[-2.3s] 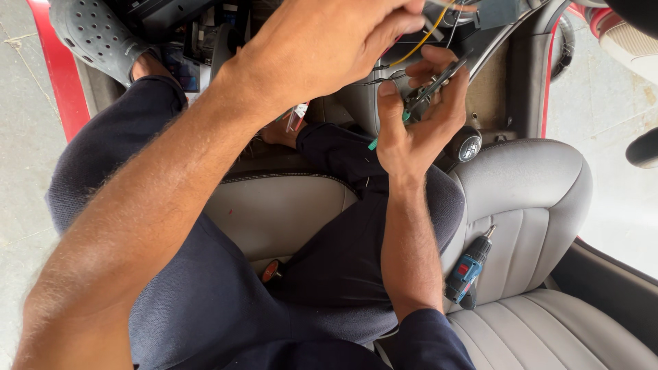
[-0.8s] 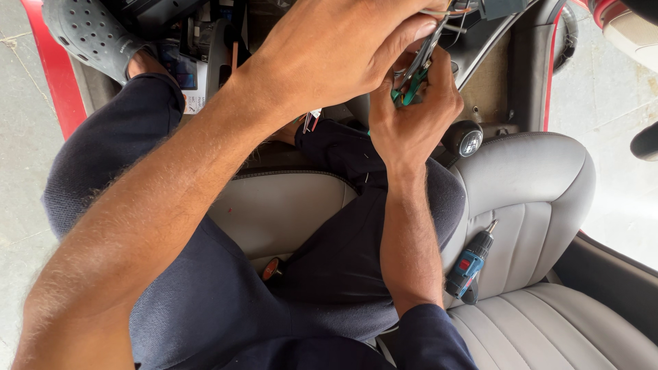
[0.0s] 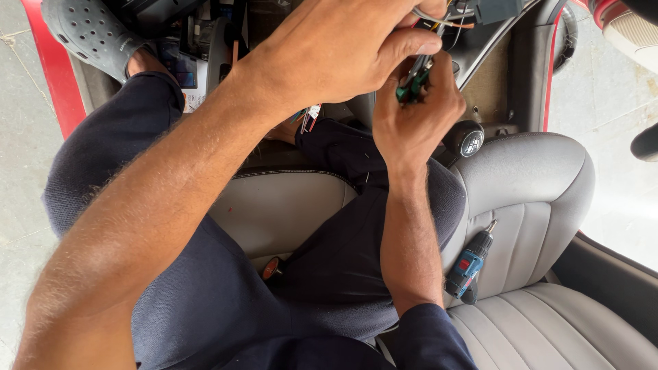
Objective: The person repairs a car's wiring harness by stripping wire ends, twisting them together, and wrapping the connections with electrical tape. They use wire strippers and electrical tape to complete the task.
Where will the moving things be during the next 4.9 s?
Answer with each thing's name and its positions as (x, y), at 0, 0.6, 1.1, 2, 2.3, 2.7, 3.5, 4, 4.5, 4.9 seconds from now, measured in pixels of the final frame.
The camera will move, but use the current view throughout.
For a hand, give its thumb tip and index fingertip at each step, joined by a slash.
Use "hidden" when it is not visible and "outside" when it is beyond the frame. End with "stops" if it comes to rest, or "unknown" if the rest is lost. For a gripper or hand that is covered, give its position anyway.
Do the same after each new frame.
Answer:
green-handled wire stripper: (418, 72) (428, 71) (432, 71) (456, 88) (473, 101) (442, 137) (474, 114) (374, 133) (386, 121) (405, 118)
multicoloured wiring harness: (437, 21) (436, 28) (436, 27) (409, 30) (394, 31) (368, 34) (352, 35) (335, 51) (346, 65) (350, 67)
left hand: (432, 41)/(425, 21) (447, 40)/(434, 33) (449, 41)/(431, 35) (412, 13)/(404, 2) (401, 1)/outside outside (314, 76)/(294, 49) (311, 107)/(311, 98) (324, 102)/(328, 87) (334, 102)/(333, 86)
right hand: (402, 62)/(410, 72) (405, 63)/(417, 64) (404, 57)/(418, 71) (413, 88)/(482, 41) (425, 104)/(529, 52) (393, 170)/(410, 100) (428, 137)/(454, 77) (343, 140)/(351, 89) (353, 145)/(361, 95) (378, 150)/(379, 87)

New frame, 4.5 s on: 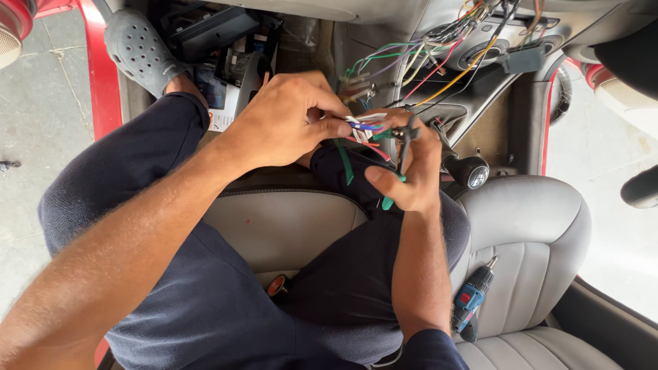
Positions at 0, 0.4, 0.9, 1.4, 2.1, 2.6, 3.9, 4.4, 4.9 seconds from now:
green-handled wire stripper: (401, 152) (418, 151) (433, 153) (400, 140) (393, 134) (393, 135) (390, 130) (389, 131) (388, 141)
left hand: (346, 132)/(350, 119) (355, 133)/(355, 118) (358, 100)/(367, 86) (370, 121)/(371, 109) (372, 125)/(374, 115) (371, 117)/(376, 110) (367, 121)/(363, 105) (389, 118)/(350, 119) (377, 124)/(357, 113)
right hand: (370, 171)/(379, 128) (392, 178)/(396, 122) (411, 184)/(407, 129) (366, 143)/(399, 107) (350, 137)/(384, 111) (357, 132)/(385, 108) (358, 129)/(384, 113) (362, 129)/(385, 116) (362, 145)/(378, 136)

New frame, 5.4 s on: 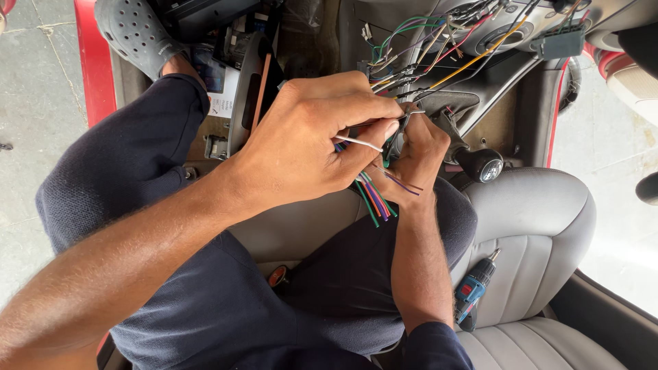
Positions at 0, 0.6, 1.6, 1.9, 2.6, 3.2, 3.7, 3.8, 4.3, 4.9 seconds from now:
green-handled wire stripper: (396, 136) (397, 135) (395, 150) (386, 145) (383, 142) (384, 143) (385, 140) (388, 139) (395, 132) (396, 132)
left hand: (388, 123)/(397, 112) (390, 128)/(386, 115) (375, 127)/(370, 111) (359, 127)/(367, 109) (353, 129)/(361, 111) (355, 126)/(365, 111) (362, 125)/(369, 111) (364, 124)/(371, 109) (367, 140)/(379, 114) (395, 146)/(378, 116)
right hand: (364, 138)/(388, 121) (372, 131)/(395, 128) (363, 155)/(382, 120) (360, 155)/(380, 122) (361, 148)/(381, 116) (363, 146)/(381, 118) (361, 142)/(379, 117) (361, 138)/(378, 116) (369, 126)/(386, 114) (365, 141)/(391, 116)

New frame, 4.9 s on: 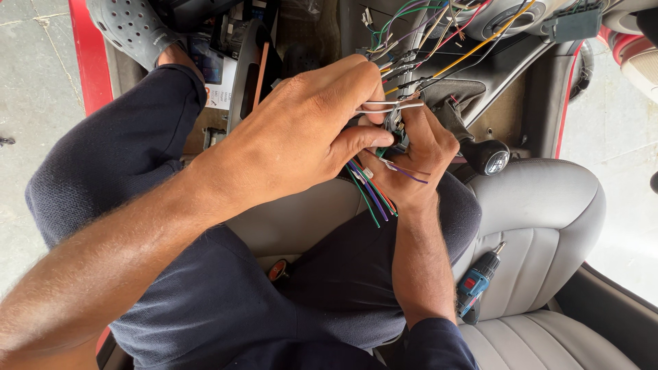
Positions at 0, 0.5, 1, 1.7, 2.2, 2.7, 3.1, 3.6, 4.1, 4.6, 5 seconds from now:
green-handled wire stripper: (393, 125) (394, 132) (396, 129) (453, 148) (306, 211) (288, 194) (280, 201) stops
multicoloured wiring harness: (377, 101) (379, 104) (376, 103) (366, 89) (373, 73) (373, 70) (385, 74) (396, 69) (407, 68) (408, 73) (413, 68)
left hand: (390, 141)/(370, 109) (391, 137)/(352, 120) (390, 137)/(328, 136) (386, 120)/(343, 79) (371, 61)/(350, 63) (388, 81)/(377, 65) (389, 84)/(389, 77) (392, 70)/(383, 57) (409, 70)/(404, 57) (417, 84)/(417, 64) (423, 79)/(402, 86)
right hand: (361, 135)/(388, 109) (364, 133)/(388, 113) (367, 133)/(393, 110) (421, 197)/(411, 140) (302, 246)/(303, 192) (286, 256)/(276, 206) (497, 175)/(464, 159) (427, 62)/(469, 48) (437, 49)/(450, 50) (451, 60)/(464, 59) (441, 61)/(457, 63)

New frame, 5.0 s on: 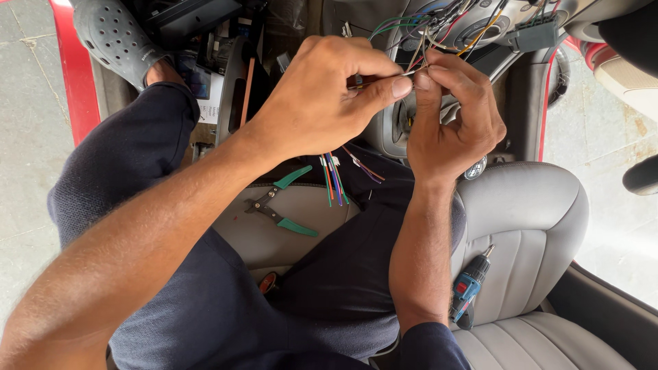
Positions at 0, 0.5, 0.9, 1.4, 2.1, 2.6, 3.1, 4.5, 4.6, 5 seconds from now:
multicoloured wiring harness: (396, 77) (399, 81) (398, 85) (406, 94) (406, 97) (407, 94) (409, 95) stops
left hand: (405, 87)/(387, 93) (416, 89)/(397, 100) (420, 115)/(405, 102) (429, 60)/(416, 73) (433, 74)/(439, 74) (430, 69)/(435, 68) (438, 77)/(440, 74) (443, 82)/(446, 74) (447, 84)/(451, 75) (437, 77)/(445, 69)
right hand: (421, 70)/(436, 71) (427, 74)/(443, 64) (436, 77)/(446, 75) (437, 83)/(446, 78) (439, 84)/(451, 81) (433, 81)/(446, 79) (456, 85)/(444, 92) (454, 96)/(448, 94) (471, 94)/(451, 96) (434, 97)/(455, 94)

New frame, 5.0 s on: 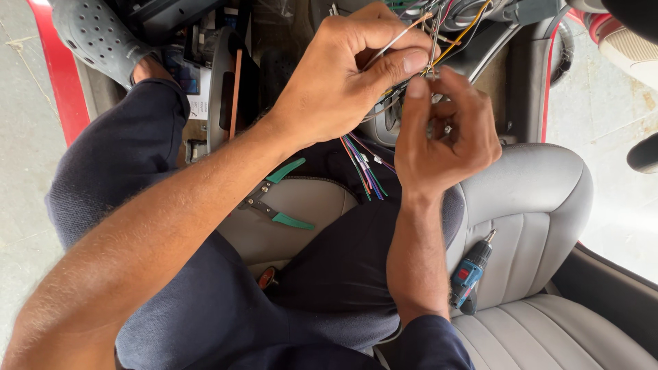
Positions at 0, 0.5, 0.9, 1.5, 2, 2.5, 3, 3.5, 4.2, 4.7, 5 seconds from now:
left hand: (424, 60)/(432, 51) (430, 64)/(437, 57) (432, 67)/(438, 58) (426, 65)/(431, 54) (426, 64)/(431, 56) (432, 69)/(437, 62) (427, 66)/(432, 56) (416, 37)/(429, 44) (426, 57)/(429, 53) (426, 62)/(428, 57) (410, 72)/(415, 69)
right hand: (422, 82)/(443, 77) (449, 83)/(464, 73) (439, 81)/(441, 77) (432, 81)/(435, 78) (437, 88)/(454, 83) (452, 88)/(433, 92) (433, 85)/(449, 83) (424, 89)/(424, 85) (401, 85)/(417, 80) (435, 64)/(440, 52) (441, 59)/(442, 58)

